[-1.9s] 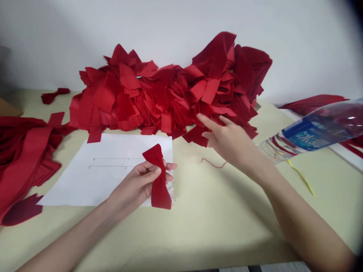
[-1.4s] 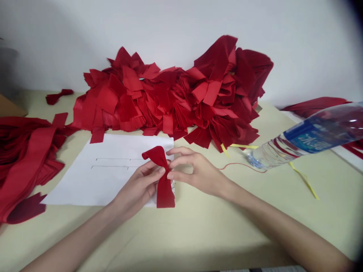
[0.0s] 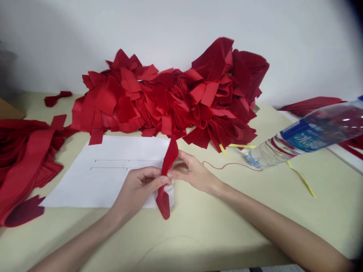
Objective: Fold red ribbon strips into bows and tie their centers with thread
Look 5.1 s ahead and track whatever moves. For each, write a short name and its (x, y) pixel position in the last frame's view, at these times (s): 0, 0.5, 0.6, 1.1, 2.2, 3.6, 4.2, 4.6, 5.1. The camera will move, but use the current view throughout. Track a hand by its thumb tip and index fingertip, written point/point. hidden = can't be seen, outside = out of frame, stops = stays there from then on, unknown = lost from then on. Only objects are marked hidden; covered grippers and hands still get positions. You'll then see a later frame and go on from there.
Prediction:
red ribbon bow with tied center: (164, 179) (157, 171) (157, 171) (155, 170) (171, 167) (169, 167) (164, 157) (164, 155) (166, 153)
left hand: (168, 177)/(169, 184) (157, 176)/(152, 184) (158, 176)/(153, 184) (158, 178)/(161, 162) (151, 169)/(151, 169) (148, 165)/(148, 162) (142, 157)/(144, 155) (139, 157)/(141, 154) (141, 160)/(144, 154)
right hand: (166, 174)/(168, 162) (179, 160)/(175, 156) (179, 155)/(177, 156) (182, 152)/(180, 147) (170, 173)/(167, 170) (176, 169)/(171, 162) (191, 153)/(187, 144) (193, 148)/(190, 141) (195, 143)/(192, 137)

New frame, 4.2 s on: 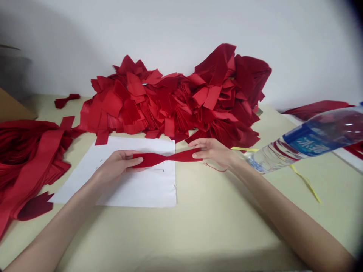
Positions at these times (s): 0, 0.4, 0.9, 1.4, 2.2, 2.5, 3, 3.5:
red ribbon bow with tied center: (167, 158) (167, 156) (169, 155) (167, 155) (171, 150) (173, 164) (171, 168) (173, 168)
white paper template with marked lines: (118, 172) (118, 172) (118, 172) (118, 172) (161, 182) (171, 184) stops
left hand: (145, 158)/(147, 156) (143, 158)/(145, 155) (144, 161)/(147, 155) (144, 158)/(146, 153) (166, 203)/(175, 191) (154, 177)/(159, 174) (147, 167)/(147, 158) (145, 162)/(145, 158)
right hand: (193, 155)/(189, 146) (195, 150)/(192, 143) (197, 146)/(194, 140) (168, 158)/(165, 153) (174, 151)/(172, 149) (175, 167)/(171, 165) (174, 172)/(171, 168) (190, 150)/(186, 151)

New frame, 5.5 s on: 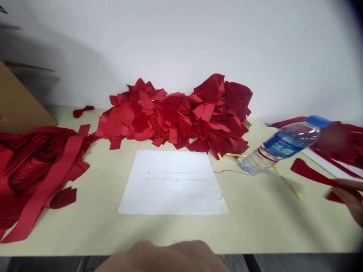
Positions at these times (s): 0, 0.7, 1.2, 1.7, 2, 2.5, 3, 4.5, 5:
red ribbon bow with tied center: hidden hidden (187, 164) (177, 165) (176, 166) (175, 166) (176, 166) (324, 184) (324, 184)
red ribbon strip: (60, 171) (60, 171) (60, 171) (60, 171) (60, 171) (60, 171) (60, 171) (59, 160) (112, 130)

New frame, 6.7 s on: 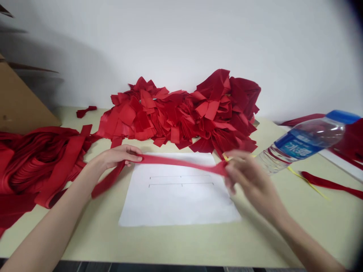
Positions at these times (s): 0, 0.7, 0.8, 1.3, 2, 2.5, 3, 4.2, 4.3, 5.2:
red ribbon strip: (164, 160) (185, 170) (181, 176) (178, 179) (181, 156) stops
left hand: (141, 162)/(142, 158) (174, 168)/(176, 173) (178, 167)/(183, 175) (170, 181)/(180, 174) (157, 156)/(151, 157) (157, 157)/(155, 151) (156, 157)/(153, 151) (158, 161)/(158, 153) (158, 161)/(157, 153) (154, 160)/(152, 151)
right hand: (226, 170)/(220, 168) (203, 160)/(203, 154) (185, 169)/(182, 163) (183, 185)/(176, 166) (209, 152)/(207, 155) (207, 159)/(206, 154) (207, 154)/(207, 150) (209, 152)/(208, 148) (209, 151)/(209, 148) (211, 152)/(212, 150)

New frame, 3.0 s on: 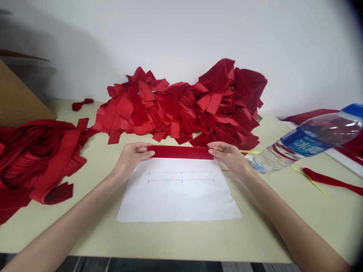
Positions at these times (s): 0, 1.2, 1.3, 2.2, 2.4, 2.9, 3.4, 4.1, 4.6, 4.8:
red ribbon strip: (181, 153) (181, 153) (182, 153) (182, 152) (182, 152) (182, 150) (178, 156) (179, 162) (178, 169) (182, 168)
left hand: (156, 152)/(153, 146) (157, 156)/(157, 148) (157, 157)/(157, 148) (153, 155)/(151, 146) (153, 155)/(151, 146) (152, 152)/(150, 143) (151, 155)/(150, 147) (161, 156)/(160, 152) (129, 136)/(125, 137) (144, 148)/(140, 150)
right hand: (209, 150)/(209, 146) (211, 147)/(210, 144) (211, 147)/(211, 143) (213, 147)/(214, 145) (211, 147)/(213, 149) (212, 145)/(216, 147) (212, 147)/(214, 151) (191, 158)/(189, 151) (238, 150)/(236, 150) (235, 154)/(232, 156)

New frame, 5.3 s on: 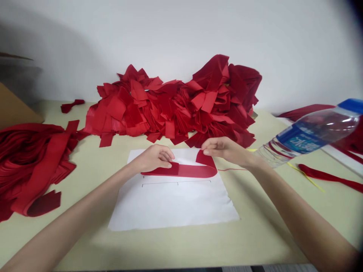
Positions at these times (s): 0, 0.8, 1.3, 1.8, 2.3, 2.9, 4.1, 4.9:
left hand: (171, 166)/(174, 161) (171, 166)/(174, 163) (169, 173)/(175, 167) (172, 172)/(174, 170) (172, 172)/(176, 175) (175, 167)/(176, 165) (175, 168)/(173, 164) (175, 165)/(174, 162)
right hand: (204, 152)/(204, 153) (177, 163)/(176, 165) (178, 166)/(177, 164) (181, 175)/(179, 172) (181, 174)/(178, 173) (192, 170)/(177, 176) (203, 168)/(200, 163) (203, 169)/(199, 161)

